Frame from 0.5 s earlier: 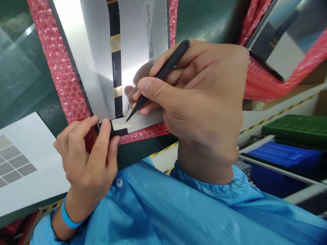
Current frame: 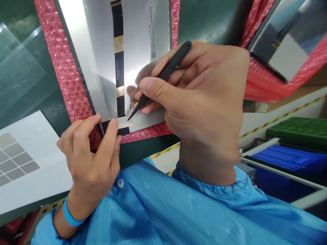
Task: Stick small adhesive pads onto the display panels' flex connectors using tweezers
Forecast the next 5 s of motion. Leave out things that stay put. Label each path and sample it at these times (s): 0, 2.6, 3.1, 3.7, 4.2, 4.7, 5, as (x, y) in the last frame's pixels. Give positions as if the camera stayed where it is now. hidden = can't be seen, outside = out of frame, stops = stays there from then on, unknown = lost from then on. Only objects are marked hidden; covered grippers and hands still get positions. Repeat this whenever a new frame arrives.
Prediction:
black tweezers: (161, 78) hidden hidden hidden hidden hidden outside

